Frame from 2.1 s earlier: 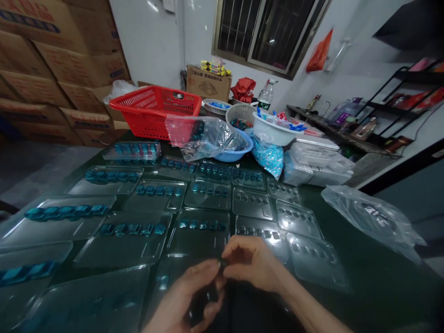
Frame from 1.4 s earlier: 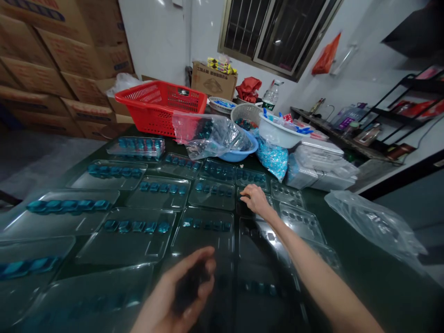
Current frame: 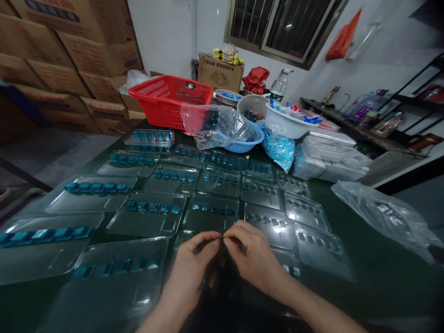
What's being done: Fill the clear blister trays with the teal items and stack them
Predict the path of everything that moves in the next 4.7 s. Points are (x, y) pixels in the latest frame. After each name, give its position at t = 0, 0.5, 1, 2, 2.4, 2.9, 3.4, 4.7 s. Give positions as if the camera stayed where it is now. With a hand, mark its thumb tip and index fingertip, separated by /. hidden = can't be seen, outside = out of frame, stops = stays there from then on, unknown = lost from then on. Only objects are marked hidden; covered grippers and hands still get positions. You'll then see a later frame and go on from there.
small teal plastic piece: (223, 239) (227, 248) (231, 251) (256, 183) (252, 185) stops
small teal plastic piece: hidden hidden hidden hidden hidden (223, 236) (227, 234) (236, 245)
handful of teal plastic pieces: (211, 269) (213, 269) (218, 273) (212, 265) (215, 261) (213, 262) (214, 266) (220, 273)
left hand: (219, 239)/(220, 236) (225, 250)/(224, 239) (233, 249)/(233, 243) (227, 236)/(230, 235) (225, 231)/(232, 227) (214, 227)/(224, 221) (221, 230)/(234, 233) (235, 244)/(231, 255)
right hand: (230, 240)/(224, 245) (232, 256)/(223, 245) (238, 253)/(234, 246) (258, 185)/(255, 182) (254, 186)/(251, 187) (229, 241)/(222, 233) (233, 234)/(229, 240) (237, 251)/(228, 253)

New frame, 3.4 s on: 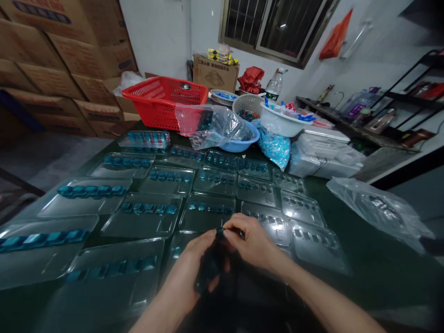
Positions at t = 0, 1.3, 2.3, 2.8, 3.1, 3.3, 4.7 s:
small teal plastic piece: (221, 232) (228, 244) (229, 240) (231, 253) (235, 255) (234, 254) (255, 186)
handful of teal plastic pieces: (210, 265) (216, 271) (215, 275) (215, 278) (222, 280) hidden (213, 255)
left hand: (216, 229)/(229, 232) (230, 243)/(226, 253) (229, 243)/(233, 236) (234, 249)/(233, 251) (240, 256)/(239, 275) (237, 256)/(238, 275) (213, 228)/(226, 230)
right hand: (228, 232)/(225, 238) (232, 249)/(224, 252) (237, 245)/(234, 255) (239, 259)/(229, 248) (241, 259)/(235, 251) (239, 255)/(235, 252) (254, 188)/(255, 176)

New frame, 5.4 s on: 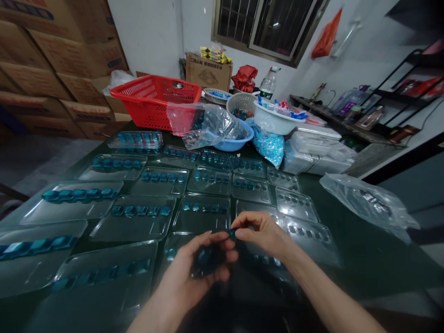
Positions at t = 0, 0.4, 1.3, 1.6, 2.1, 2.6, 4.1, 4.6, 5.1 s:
small teal plastic piece: (232, 234) (230, 237) (229, 247) (227, 242) (219, 246) (229, 255) (256, 187) stops
handful of teal plastic pieces: (207, 260) (216, 270) hidden hidden (209, 269) (217, 278) (207, 253) (204, 254) (210, 265)
left hand: (213, 233)/(226, 235) (228, 239)/(228, 250) (228, 252)/(227, 255) (226, 245)/(222, 243) (221, 244)/(220, 240) (229, 253)/(230, 251) (207, 225)/(219, 227) (207, 229)/(220, 229) (219, 238)/(223, 239)
right hand: (236, 233)/(232, 230) (236, 236)/(232, 233) (235, 245)/(228, 242) (232, 246)/(229, 242) (228, 257)/(224, 247) (234, 262)/(226, 252) (255, 186)/(256, 178) (228, 256)/(222, 262) (233, 243)/(233, 248)

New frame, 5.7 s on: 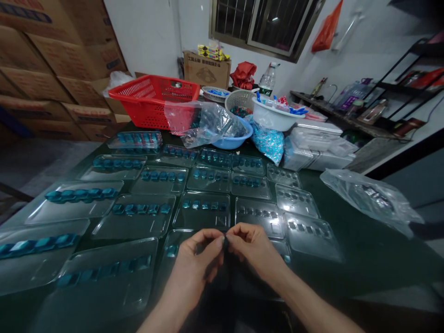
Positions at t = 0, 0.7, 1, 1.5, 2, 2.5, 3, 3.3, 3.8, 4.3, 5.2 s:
small teal plastic piece: (225, 238) (228, 238) (226, 237) (226, 239) (229, 244) (226, 241) (237, 243) (270, 177) (263, 183) stops
handful of teal plastic pieces: (210, 265) hidden hidden hidden (210, 267) (207, 264) (216, 266) (209, 259) (207, 256) (208, 255) (212, 270)
left hand: (223, 238)/(223, 239) (225, 240)/(223, 240) (226, 243)/(223, 232) (223, 241)/(220, 238) (223, 241)/(218, 243) (219, 237)/(216, 239) (227, 237)/(228, 236) (218, 232)/(222, 236) (216, 233)/(220, 234) (211, 231)/(220, 231) (224, 242)/(231, 248)
right hand: (228, 236)/(226, 241) (230, 234)/(230, 241) (230, 233)/(228, 237) (234, 242)/(224, 243) (233, 248)/(235, 253) (234, 246)/(231, 230) (240, 243)/(237, 239) (270, 180)/(267, 177) (261, 180)/(262, 180) (262, 182)/(263, 175) (234, 239)/(232, 244)

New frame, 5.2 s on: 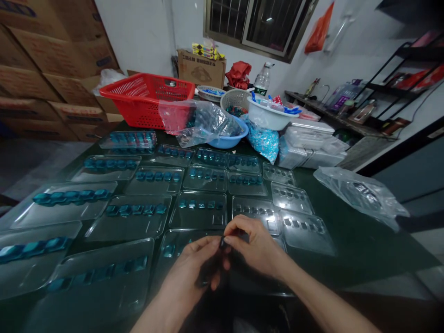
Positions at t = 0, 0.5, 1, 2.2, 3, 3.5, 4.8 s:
small teal plastic piece: (223, 241) (226, 237) (228, 245) (228, 246) (226, 247) (266, 229) (238, 208)
handful of teal plastic pieces: (210, 268) (213, 271) hidden hidden (208, 270) (212, 265) (207, 251)
left hand: (221, 240)/(228, 246) (224, 242)/(228, 241) (227, 247)/(218, 255) (226, 248)/(219, 248) (223, 242)/(219, 244) (226, 241)/(229, 240) (207, 227)/(221, 227)
right hand: (231, 237)/(229, 241) (233, 236)/(230, 231) (234, 244)/(229, 241) (232, 247)/(228, 241) (241, 249)/(237, 245) (247, 226)/(244, 222) (218, 256)/(220, 258)

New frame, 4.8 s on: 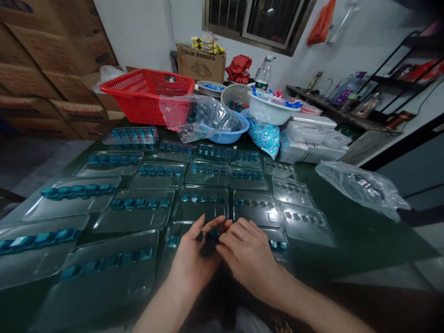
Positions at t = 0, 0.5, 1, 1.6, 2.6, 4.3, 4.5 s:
small teal plastic piece: hidden (218, 235) (231, 234) (234, 234) (220, 221) (248, 204) (248, 204)
handful of teal plastic pieces: (209, 240) (211, 244) (217, 257) (222, 252) (219, 251) (220, 258) (221, 255)
left hand: (209, 218)/(222, 218) (214, 221)/(222, 220) (227, 231)/(228, 241) (232, 228)/(231, 233) (216, 219)/(232, 232) (220, 222)/(238, 233) (221, 222)/(239, 231)
right hand: (220, 245)/(222, 247) (230, 239)/(228, 243) (232, 231)/(231, 236) (242, 241)/(235, 233) (230, 228)/(226, 218) (232, 250)/(228, 252) (234, 247)/(231, 254)

